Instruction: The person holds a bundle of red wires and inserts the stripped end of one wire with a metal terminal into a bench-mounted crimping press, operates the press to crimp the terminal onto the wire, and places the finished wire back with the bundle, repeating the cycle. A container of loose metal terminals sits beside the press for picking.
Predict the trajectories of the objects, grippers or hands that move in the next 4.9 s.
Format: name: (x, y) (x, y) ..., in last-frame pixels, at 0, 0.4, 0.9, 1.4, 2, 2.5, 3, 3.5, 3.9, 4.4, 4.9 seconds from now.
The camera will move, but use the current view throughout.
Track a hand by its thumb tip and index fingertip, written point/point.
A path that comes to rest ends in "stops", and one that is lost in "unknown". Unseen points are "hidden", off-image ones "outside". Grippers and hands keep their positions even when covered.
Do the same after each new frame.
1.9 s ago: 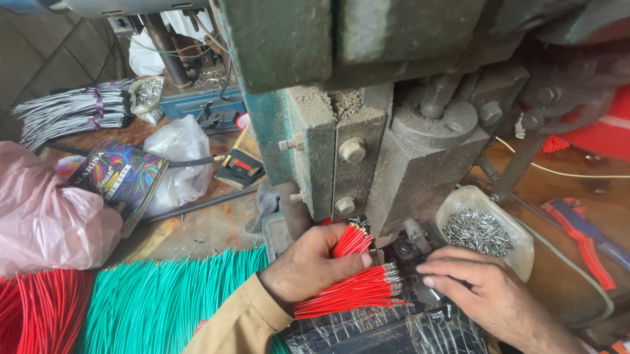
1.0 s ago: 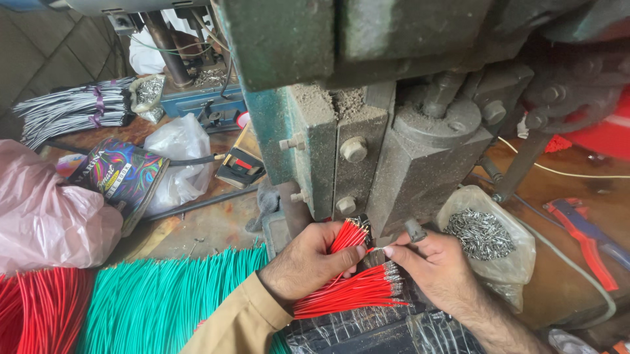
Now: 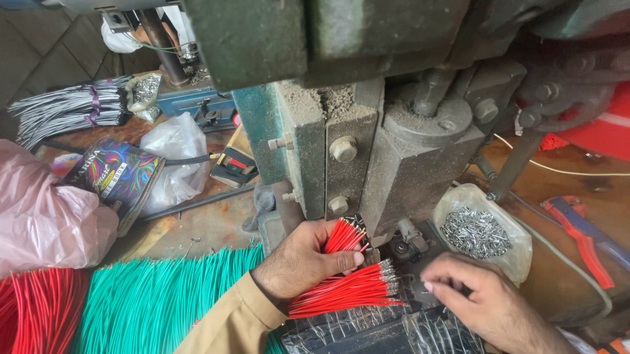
right hand: (430, 287)/(426, 276) (393, 250)/(388, 245) (388, 252)/(384, 253) (429, 295)/(427, 285) (393, 249)/(386, 242) (389, 251)/(386, 252) (436, 294)/(424, 284) (424, 263)/(417, 258) (390, 245)/(385, 245) (386, 248)/(384, 250) (397, 262)/(389, 257)

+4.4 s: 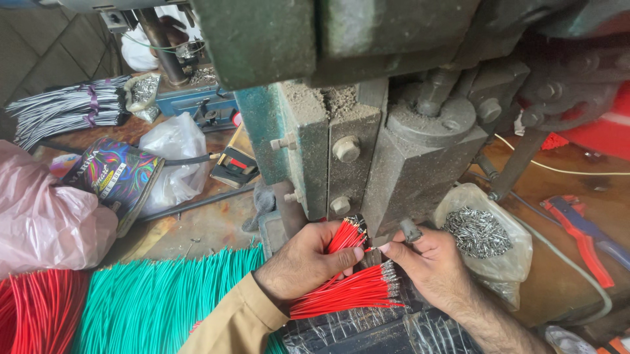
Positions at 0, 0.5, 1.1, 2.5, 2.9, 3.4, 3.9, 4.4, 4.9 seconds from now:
left hand: (363, 254)/(360, 259) (369, 261)/(364, 257) (370, 276)/(365, 268) (359, 256)/(360, 256) stops
right hand: (388, 248)/(386, 250) (399, 262)/(391, 257) (474, 242)/(469, 235) (418, 256)/(407, 250) (387, 252)/(384, 250) (391, 256)/(387, 253) (439, 298)/(436, 288) (397, 253)/(390, 247) (387, 251)/(384, 252)

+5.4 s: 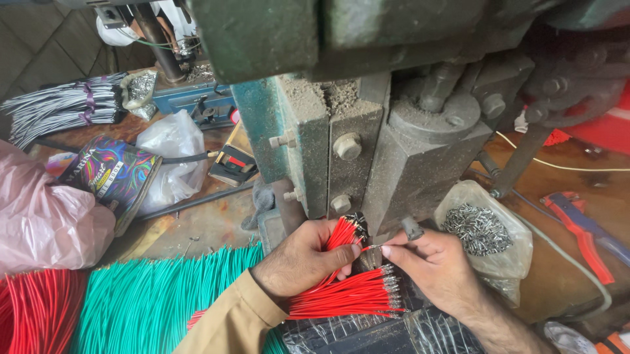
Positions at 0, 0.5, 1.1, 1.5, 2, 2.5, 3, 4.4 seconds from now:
small metal terminal: hidden hidden hidden hidden (418, 286) (381, 246) hidden hidden
right hand: (390, 254)/(383, 249) (429, 290)/(425, 279) (392, 248)/(388, 248) (388, 250)/(386, 251) (424, 287)/(420, 278) (396, 249)/(390, 246) (390, 249)/(388, 250) (390, 247)/(387, 248)

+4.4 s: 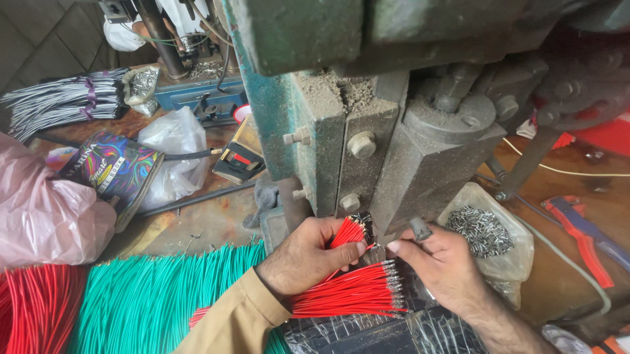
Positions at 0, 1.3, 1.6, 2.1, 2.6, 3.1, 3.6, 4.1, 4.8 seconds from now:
small metal terminal: hidden hidden hidden hidden (424, 286) (389, 246) (383, 254) hidden hidden
left hand: (364, 250)/(363, 255) (366, 257)/(367, 255) (363, 251)/(361, 257) (367, 250)/(364, 256) (368, 261)/(370, 258) (367, 251)/(366, 256) (367, 249)/(365, 254) (375, 271)/(368, 259) (369, 257)/(369, 256)
right hand: (395, 248)/(392, 248) (430, 279)/(433, 277) (403, 248)/(398, 245) (394, 250)/(397, 254) (431, 291)/(428, 276) (404, 251)/(398, 247) (395, 250)/(393, 249) (439, 247)/(430, 238) (484, 228)/(477, 222)

